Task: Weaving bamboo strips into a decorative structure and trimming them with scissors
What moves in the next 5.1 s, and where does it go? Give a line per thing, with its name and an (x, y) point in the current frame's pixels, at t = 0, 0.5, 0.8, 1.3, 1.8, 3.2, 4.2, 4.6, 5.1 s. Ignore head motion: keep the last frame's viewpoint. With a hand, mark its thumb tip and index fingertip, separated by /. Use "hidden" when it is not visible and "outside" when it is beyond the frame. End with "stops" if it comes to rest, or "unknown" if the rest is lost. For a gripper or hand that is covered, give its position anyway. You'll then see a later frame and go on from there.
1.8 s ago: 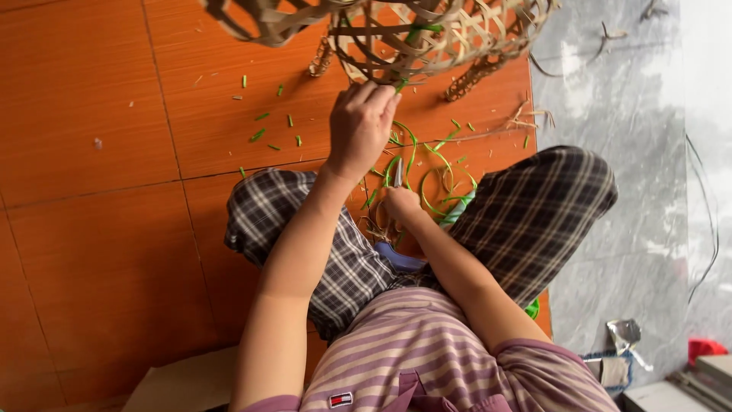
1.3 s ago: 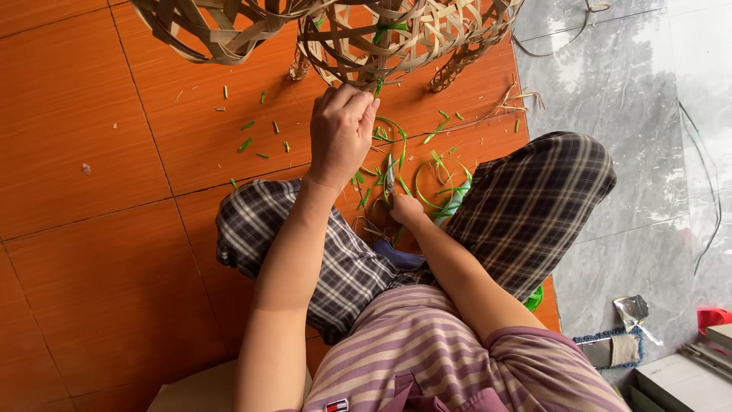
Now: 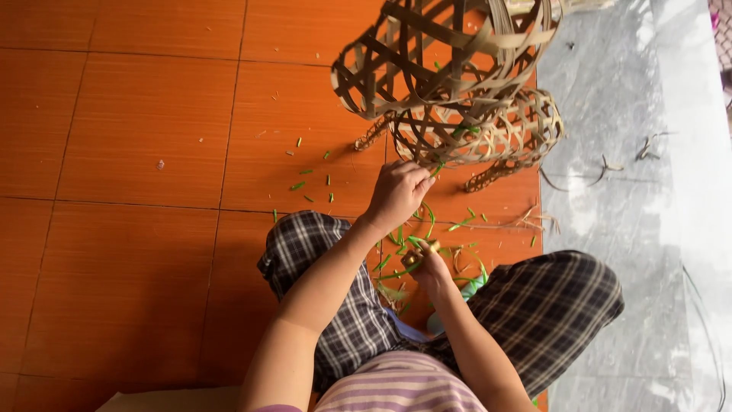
woven bamboo animal frame: (457, 92) (457, 92) (457, 92) (457, 92) (457, 92) (457, 92) (469, 100) (454, 109) (454, 98)
yellow-handled scissors: (421, 256) (467, 228) (463, 202) (461, 197) (455, 195) (400, 283) stops
green ribbon strip: (437, 169) (431, 172) (432, 173) (428, 177) (425, 175) (434, 195) (481, 157) (435, 215) (483, 158)
left hand: (432, 179)/(428, 185) (425, 182)/(425, 191) (423, 185)/(424, 196) (424, 185)/(425, 195) (423, 186)/(421, 194) (434, 194)/(438, 195) (484, 140)/(490, 140) (471, 149)/(480, 142) (461, 145)/(465, 135)
right hand: (415, 241)/(417, 244) (459, 240)/(453, 209) (465, 212)/(449, 205) (466, 206)/(453, 183) (461, 199)/(440, 182) (428, 202)/(431, 201) (497, 161)/(493, 165) (481, 164)/(488, 134) (490, 176)/(494, 145)

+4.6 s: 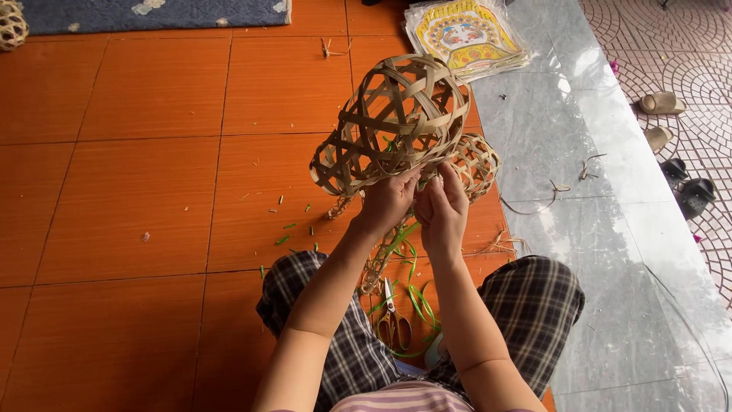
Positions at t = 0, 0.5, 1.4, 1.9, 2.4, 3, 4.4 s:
woven bamboo animal frame: (406, 140) (407, 130) (407, 127) (407, 129) (408, 131) (415, 131) (419, 129)
green ribbon strip: (406, 229) (435, 173) (421, 213) (423, 201) (442, 236) (421, 219) (448, 195)
left hand: (425, 169)/(432, 163) (415, 164)/(417, 156) (431, 180)/(438, 176) (433, 189)/(432, 188) (434, 183)/(436, 182) (423, 182)/(423, 185) (441, 181)/(450, 178)
right hand: (435, 179)/(436, 155) (445, 188)/(441, 161) (454, 177)/(436, 160) (431, 186)/(435, 192) (440, 173)/(427, 165) (455, 166)/(448, 170) (450, 182)/(448, 187)

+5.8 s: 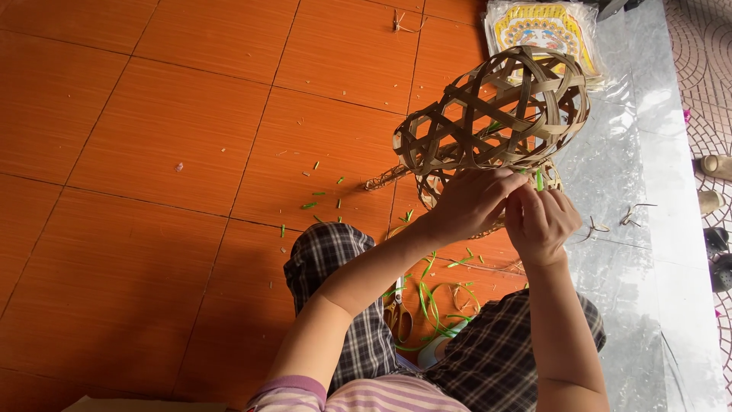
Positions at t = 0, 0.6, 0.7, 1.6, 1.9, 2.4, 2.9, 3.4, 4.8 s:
woven bamboo animal frame: (494, 132) (495, 131) (496, 131) (489, 147) (480, 152) (486, 150) (486, 150) (487, 142) (483, 155)
yellow-handled scissors: (398, 309) (398, 309) (398, 309) (398, 309) (387, 304) (387, 301) (412, 308) (534, 260) (402, 279)
green ribbon strip: (538, 180) (504, 183) (507, 173) (515, 200) (528, 195) (475, 228) (445, 217) (436, 208) (444, 291)
left hand: (510, 191)/(531, 174) (504, 193)/(504, 178) (496, 185)/(500, 175) (510, 197)/(493, 183) (504, 199)/(495, 182) (503, 197)/(514, 190) (473, 187)/(476, 182) (470, 182)/(466, 187) (421, 269)/(407, 273)
right hand: (525, 190)/(517, 187) (515, 183)/(510, 179) (515, 183)/(509, 180) (395, 268)/(396, 275) (395, 310)/(396, 309) (390, 312)/(392, 302) (405, 308)/(413, 307) (526, 276)/(510, 268) (437, 261)/(419, 258)

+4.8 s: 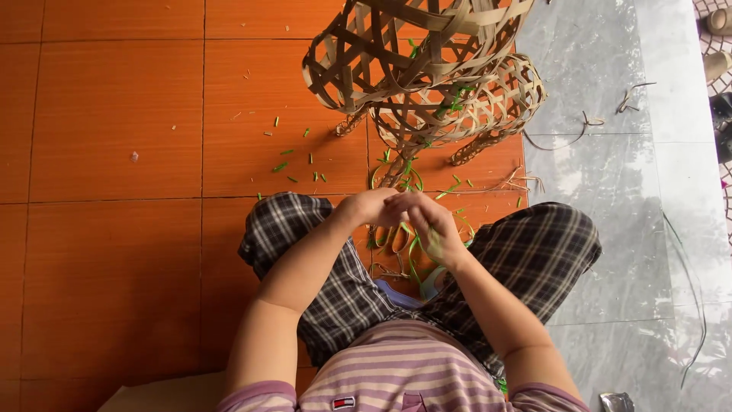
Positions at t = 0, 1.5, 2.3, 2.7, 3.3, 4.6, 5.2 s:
woven bamboo animal frame: (435, 74) (441, 106) (445, 117) (445, 109) (425, 107) (431, 95) (431, 95)
green ribbon strip: (426, 232) (390, 111) hidden hidden hidden (423, 177) (470, 133)
left hand: (402, 213)/(389, 219) (386, 114)/(377, 87) (379, 136)/(365, 139) (439, 119)/(458, 100) (472, 108)/(457, 112) (425, 168)/(422, 168) (409, 150)/(411, 151)
right hand: (405, 207)/(388, 207) (453, 145)/(458, 145) (471, 151)/(474, 158) (467, 135)/(466, 122) (447, 129)/(445, 126) (427, 175)/(426, 175) (482, 146)/(484, 150)

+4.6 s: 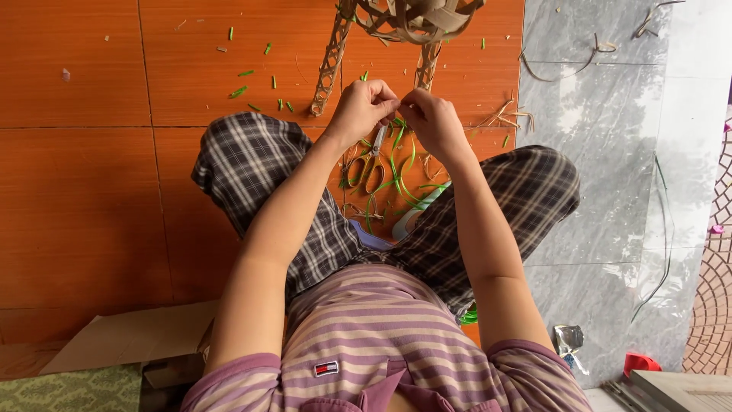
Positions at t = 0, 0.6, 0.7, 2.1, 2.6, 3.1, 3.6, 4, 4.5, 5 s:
woven bamboo animal frame: (400, 17) (400, 17) (400, 17) outside outside outside outside outside outside outside
green ribbon strip: (398, 111) (457, 58) (453, 55) (438, 41) (435, 35) (404, 43) (406, 34) (404, 21) (431, 18) (422, 42)
left hand: (401, 101)/(398, 100) (382, 76)/(384, 79) (387, 80)/(389, 82) (420, 41)/(409, 39) (424, 38)/(418, 30) (388, 52)/(388, 56) (405, 28)/(414, 21) (398, 33)/(393, 33) (404, 29)/(403, 20) (419, 44)/(416, 56)
right hand: (402, 109)/(402, 109) (469, 74)/(472, 79) (463, 72)/(468, 77) (456, 48)/(451, 49) (444, 43)/(441, 44) (398, 55)/(394, 52) (398, 38)/(398, 37) (387, 32)/(385, 30) (425, 47)/(448, 43) (415, 56)/(416, 68)

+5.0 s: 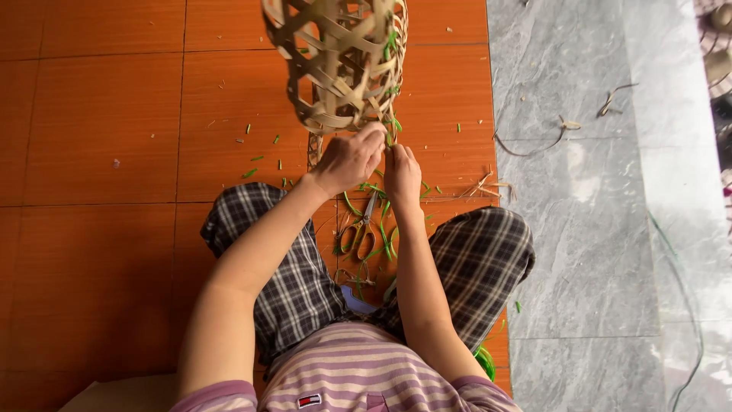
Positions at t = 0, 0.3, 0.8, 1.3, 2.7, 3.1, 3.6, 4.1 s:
woven bamboo animal frame: (349, 63) (360, 51) (373, 25) (350, 40) (328, 51) (317, 47) (344, 76) (361, 74)
left hand: (380, 143)/(381, 150) (381, 144)/(383, 143) (382, 135)/(384, 136) (376, 121)/(376, 128) (359, 106)/(366, 112) (359, 98)/(353, 105) (339, 101)/(334, 111) (360, 112)/(352, 115)
right hand: (387, 149)/(390, 158) (379, 154)/(380, 156) (384, 132)/(378, 132) (385, 123)/(383, 121) (369, 100)/(368, 104) (365, 84)/(350, 81) (352, 79)/(361, 87) (362, 107)/(348, 109)

